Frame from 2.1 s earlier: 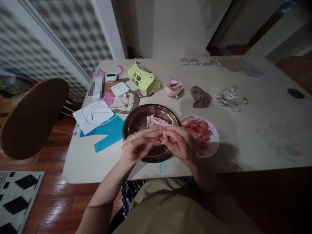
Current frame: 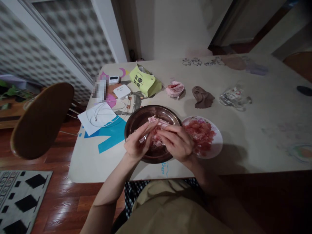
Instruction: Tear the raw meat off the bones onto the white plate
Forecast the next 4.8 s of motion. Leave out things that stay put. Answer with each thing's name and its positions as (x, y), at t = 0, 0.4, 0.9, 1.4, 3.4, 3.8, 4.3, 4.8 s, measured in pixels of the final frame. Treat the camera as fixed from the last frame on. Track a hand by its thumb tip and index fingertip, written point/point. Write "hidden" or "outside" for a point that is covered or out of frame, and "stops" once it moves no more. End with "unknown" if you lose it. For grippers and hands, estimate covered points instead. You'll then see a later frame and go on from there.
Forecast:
small pink piece of flesh: (156, 131) (152, 128) (150, 128) (146, 122) (173, 128) (164, 122) (151, 122) (151, 122)
left hand: (152, 134)/(146, 125) (153, 132)/(141, 120) (150, 132)/(138, 119) (148, 126)/(135, 115) (179, 126)/(190, 116) (160, 125)/(162, 117) (151, 124)/(150, 118) (151, 124)/(150, 116)

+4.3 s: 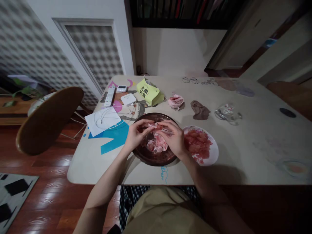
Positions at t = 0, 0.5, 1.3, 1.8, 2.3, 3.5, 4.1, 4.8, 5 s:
small pink piece of flesh: (156, 127) (155, 126) (158, 131) (159, 133) (157, 135) (158, 132) (159, 132) (159, 134) (158, 135)
left hand: (156, 128)/(154, 123) (156, 128)/(155, 122) (155, 131)/(161, 125) (152, 137)/(161, 130) (152, 138)/(157, 132) unknown
right hand: (156, 129)/(157, 126) (159, 130)/(157, 128) (160, 133)/(159, 131) (161, 136)/(158, 134) (160, 138)/(156, 135) (160, 137)/(156, 132) (161, 136)/(156, 134) (160, 141)/(156, 137) (160, 141)/(155, 137)

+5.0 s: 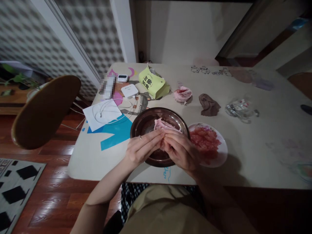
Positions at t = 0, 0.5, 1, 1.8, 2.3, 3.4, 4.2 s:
small pink piece of flesh: (164, 135) (163, 134) (165, 129) (167, 130) (166, 130) stops
left hand: (157, 144)/(163, 136) (157, 139)/(160, 134) (158, 137)/(164, 130) (164, 136)/(168, 129) (168, 138)/(168, 122) (161, 136)/(166, 131) (159, 139)/(166, 132)
right hand: (165, 142)/(160, 139) (166, 142)/(161, 139) (166, 138)/(163, 133) (169, 134)/(165, 130) (167, 133)/(165, 131) (167, 136)/(165, 134) (166, 138)/(163, 136)

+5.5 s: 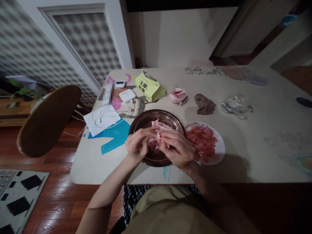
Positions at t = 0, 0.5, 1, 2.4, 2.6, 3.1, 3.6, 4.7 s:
small pink piece of flesh: (158, 135) (163, 128) (158, 131) (214, 144) (225, 148) (225, 144) (224, 146) (221, 148)
left hand: (150, 134)/(156, 136) (159, 138)/(162, 129) (155, 134)/(155, 131) (205, 146)/(212, 150) (212, 149)/(219, 154) (212, 148)/(228, 143) (212, 151)/(227, 146) (209, 149)/(214, 152)
right hand: (161, 138)/(159, 139) (164, 132)/(161, 131) (161, 135)/(157, 134) (218, 152)/(222, 147) (230, 156)/(237, 151) (228, 148)/(229, 146) (226, 150)/(228, 148) (226, 152)/(230, 147)

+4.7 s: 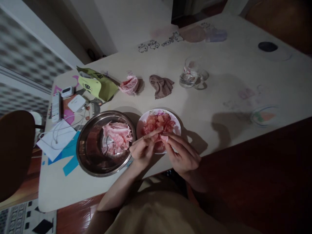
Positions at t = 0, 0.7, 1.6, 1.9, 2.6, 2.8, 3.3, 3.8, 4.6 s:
small pink piece of flesh: (161, 137) (160, 133) (161, 135) (161, 135) (162, 134) (162, 134) (162, 132) (152, 132) (85, 135)
left hand: (155, 139)/(158, 142) (158, 136)/(158, 129) (155, 138)/(158, 136) (160, 137)/(156, 133) (163, 136)/(160, 128) (162, 135)/(161, 129) (161, 135)/(166, 129) (151, 139)/(150, 130) (82, 137)/(81, 130)
right hand: (165, 140)/(161, 137) (164, 137)/(159, 132) (167, 141)/(162, 136) (169, 138)/(164, 133) (169, 137)/(163, 133) (171, 139)/(163, 136) (177, 131)/(173, 130) (180, 129)/(177, 126) (97, 140)/(83, 139)

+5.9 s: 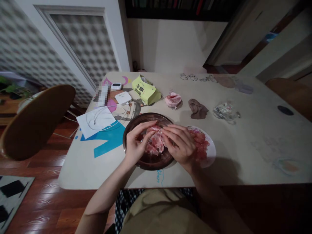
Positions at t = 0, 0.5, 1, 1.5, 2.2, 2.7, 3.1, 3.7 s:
small pink piece of flesh: (158, 130) (198, 141) (209, 144) (206, 143) (206, 143) (206, 144) (208, 148) (207, 150)
left hand: (155, 132)/(157, 124) (192, 147)/(197, 139) (202, 148)/(207, 142) (201, 150)/(208, 143) (200, 147)/(207, 140) (200, 149)/(208, 143) (201, 151)/(209, 149) (204, 152)/(210, 149)
right hand: (165, 133)/(161, 131) (198, 146)/(197, 142) (209, 149)/(211, 144) (205, 150)/(206, 145) (209, 150)/(209, 145) (207, 151)/(207, 145) (206, 152)/(207, 148) (208, 151)/(205, 150)

